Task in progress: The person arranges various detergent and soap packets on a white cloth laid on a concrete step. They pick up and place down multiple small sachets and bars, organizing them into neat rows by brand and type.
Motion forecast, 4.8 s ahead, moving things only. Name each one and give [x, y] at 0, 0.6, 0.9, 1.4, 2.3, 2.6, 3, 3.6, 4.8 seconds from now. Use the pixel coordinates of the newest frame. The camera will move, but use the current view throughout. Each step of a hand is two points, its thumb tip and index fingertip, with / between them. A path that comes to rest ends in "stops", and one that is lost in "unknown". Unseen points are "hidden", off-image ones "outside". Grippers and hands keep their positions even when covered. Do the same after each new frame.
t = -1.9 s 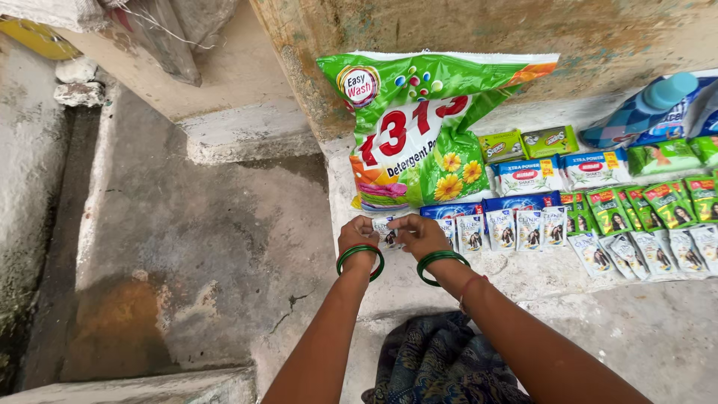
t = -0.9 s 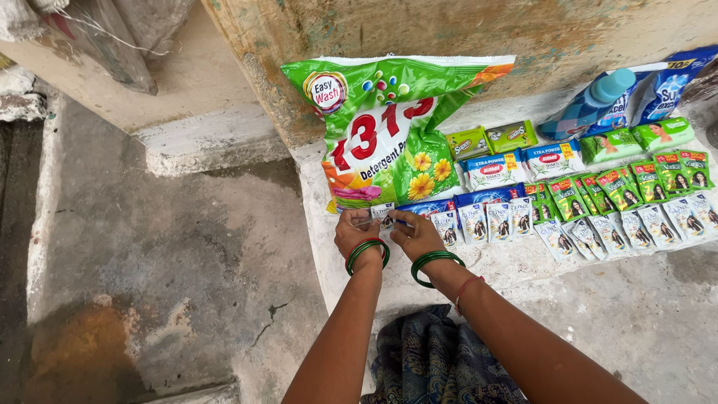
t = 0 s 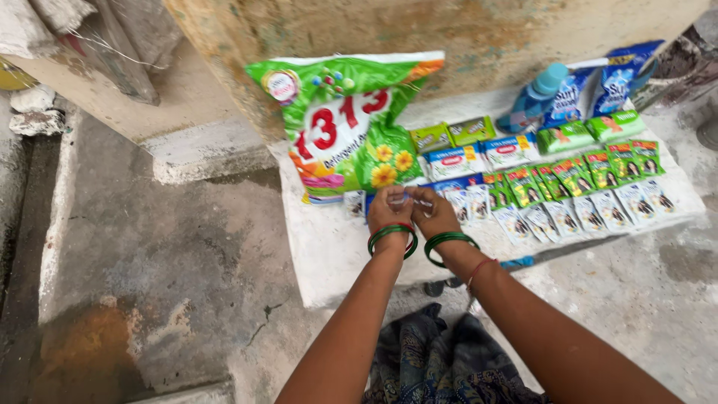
white Clinic Plus shampoo sachet: hidden hidden [556, 220] [571, 211] [384, 226] [362, 235] [360, 233] [365, 228] [355, 226]
left hand: [411, 200]/[401, 191] [512, 227]/[508, 213] [535, 228]/[526, 211] [540, 217]/[535, 210] [367, 242]/[370, 227] [351, 248]/[354, 231] [354, 246]/[357, 228] [369, 234]/[364, 223] [525, 230]/[522, 214]
right hand: [409, 208]/[408, 190] [539, 228]/[540, 208] [550, 235]/[549, 213] [562, 218]/[557, 206] [392, 236]/[380, 217] [373, 244]/[362, 222] [371, 244]/[365, 222] [383, 239]/[373, 218] [541, 225]/[529, 208]

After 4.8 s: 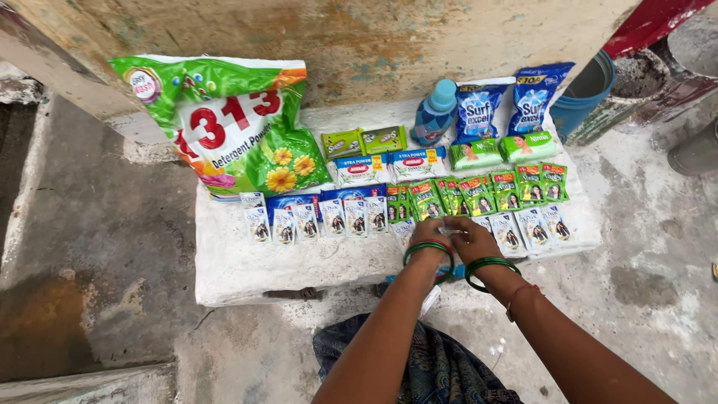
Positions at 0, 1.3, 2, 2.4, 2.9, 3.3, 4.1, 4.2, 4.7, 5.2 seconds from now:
white Clinic Plus shampoo sachet: [451, 230] [291, 245] [305, 239] [302, 237] [299, 240] stops
white Clinic Plus shampoo sachet: [448, 237] [448, 237] [448, 237] [448, 237] [448, 237] [455, 239] [466, 241] [463, 237] [419, 226] [331, 248]
left hand: [443, 241]/[445, 224] [300, 248]/[306, 238] [317, 248]/[317, 232] [313, 249]/[312, 232] [353, 224]/[344, 209] [432, 245]/[431, 226] [455, 236]/[458, 227] [457, 235]/[460, 228] [410, 228]/[414, 219] [332, 255]/[331, 237]
right hand: [454, 238]/[446, 220] [314, 243]/[310, 235] [324, 244]/[323, 230] [317, 247]/[316, 232] [355, 225]/[353, 207] [456, 239]/[453, 222] [470, 240]/[462, 227] [468, 238]/[460, 225] [429, 226]/[425, 218] [349, 253]/[338, 239]

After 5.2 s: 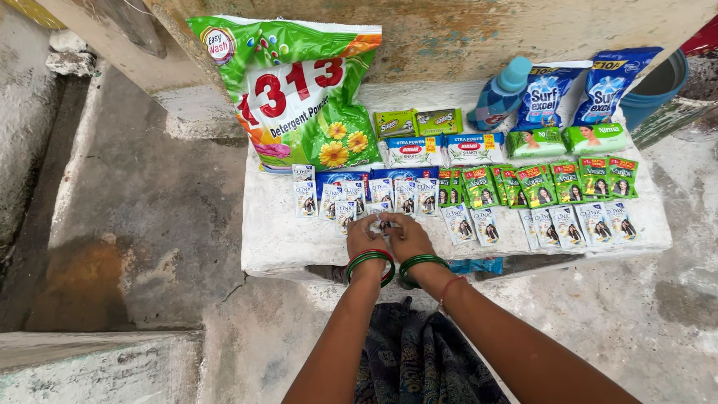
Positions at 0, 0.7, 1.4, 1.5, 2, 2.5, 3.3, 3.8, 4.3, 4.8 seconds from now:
white Clinic Plus shampoo sachet: [545, 228] [545, 228] [545, 228] [545, 228] [534, 223] [549, 223] [405, 221] [400, 214] stops
left hand: [376, 234]/[376, 216] [374, 239]/[365, 219] [409, 228]/[403, 204] [430, 225]/[425, 202] [522, 233]/[518, 212] [535, 233]/[534, 215] [399, 230]/[392, 213] [392, 237]/[385, 219] [378, 240]/[372, 220] [379, 240]/[371, 218]
right hand: [393, 233]/[383, 218] [388, 234]/[381, 220] [416, 228]/[415, 211] [435, 227]/[436, 207] [538, 234]/[538, 214] [549, 233]/[545, 214] [413, 223]/[408, 210] [411, 219]/[405, 205] [394, 229]/[386, 213] [395, 234]/[382, 221]

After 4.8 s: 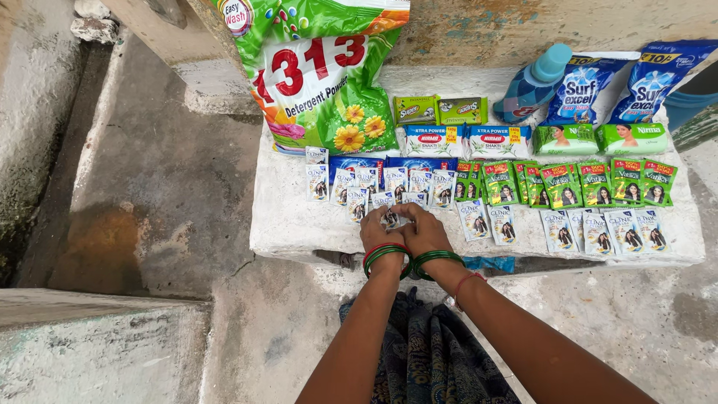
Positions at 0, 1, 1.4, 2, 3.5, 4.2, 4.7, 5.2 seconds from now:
white Clinic Plus shampoo sachet: [475, 219] [475, 219] [475, 219] [475, 219] [494, 216] [446, 213] [454, 212] [475, 215]
left hand: [393, 232]/[385, 209] [358, 228]/[354, 203] [359, 231]/[355, 206] [411, 229]/[410, 209] [475, 218]/[473, 206] [443, 228]/[429, 208] [446, 221]/[440, 198] [541, 226]/[538, 205]
right hand: [410, 227]/[398, 212] [386, 224]/[375, 205] [378, 225]/[372, 209] [433, 226]/[427, 210] [496, 217]/[486, 206] [459, 221]/[446, 204] [457, 216]/[449, 201] [585, 224]/[577, 208]

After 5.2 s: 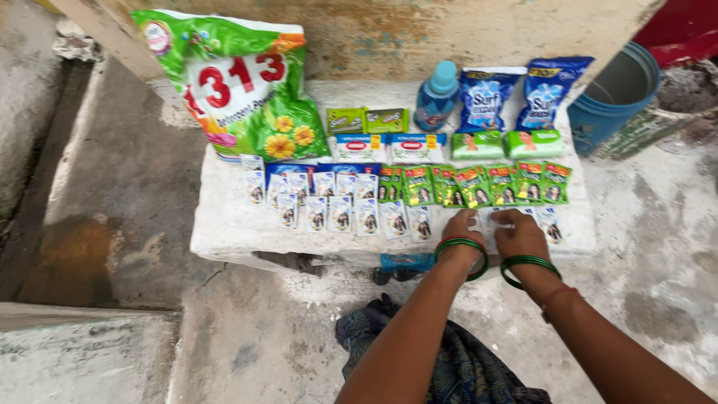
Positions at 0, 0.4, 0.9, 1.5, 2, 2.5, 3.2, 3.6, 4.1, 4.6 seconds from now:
white Clinic Plus shampoo sachet: [504, 233] [504, 228] [415, 203] [271, 218] [264, 221] [257, 220] stops
white Clinic Plus shampoo sachet: hidden hidden [495, 234] [495, 234] [495, 234] [495, 234] [485, 224] [486, 229] [497, 229] [432, 206]
left hand: [473, 234]/[472, 213] [504, 240]/[499, 221] [418, 211]/[412, 198] [280, 236]/[279, 221] [279, 239]/[273, 224] [340, 212]/[341, 193] [482, 237]/[470, 217] [482, 239]/[477, 221] [490, 235]/[491, 219] [430, 208]/[431, 197]
right hand: [500, 231]/[495, 216] [517, 244]/[508, 228] [434, 211]/[425, 198] [295, 229]/[293, 216] [289, 235]/[289, 220] [357, 202]/[352, 186] [491, 235]/[483, 219] [490, 234]/[484, 220] [494, 235]/[490, 224] [447, 208]/[443, 199]

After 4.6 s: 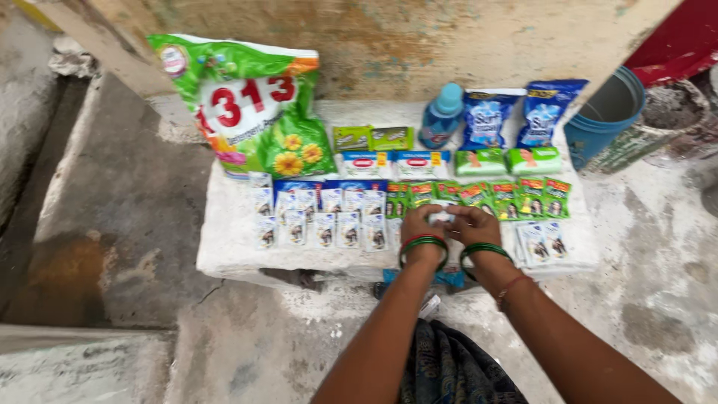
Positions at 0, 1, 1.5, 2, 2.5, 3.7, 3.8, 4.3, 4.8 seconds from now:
white Clinic Plus shampoo sachet: [442, 215] [243, 199] [238, 191] stops
white Clinic Plus shampoo sachet: [522, 242] [522, 242] [522, 242] [522, 242] [522, 242] [500, 225] [486, 221] [367, 206] [290, 179]
left hand: [438, 218]/[439, 207] [242, 212]/[242, 191] [239, 212]/[240, 188] [245, 206]/[241, 183] [339, 200]/[344, 172] [482, 237]/[484, 217] [473, 230]/[470, 211] [361, 220]/[362, 198] [294, 205]/[293, 176]
right hand: [455, 218]/[451, 208] [272, 216]/[261, 192] [259, 220]/[251, 190] [265, 207]/[257, 184] [369, 191]/[371, 174] [500, 218]/[513, 209] [488, 214]/[497, 206] [379, 199]/[373, 191] [318, 187]/[301, 170]

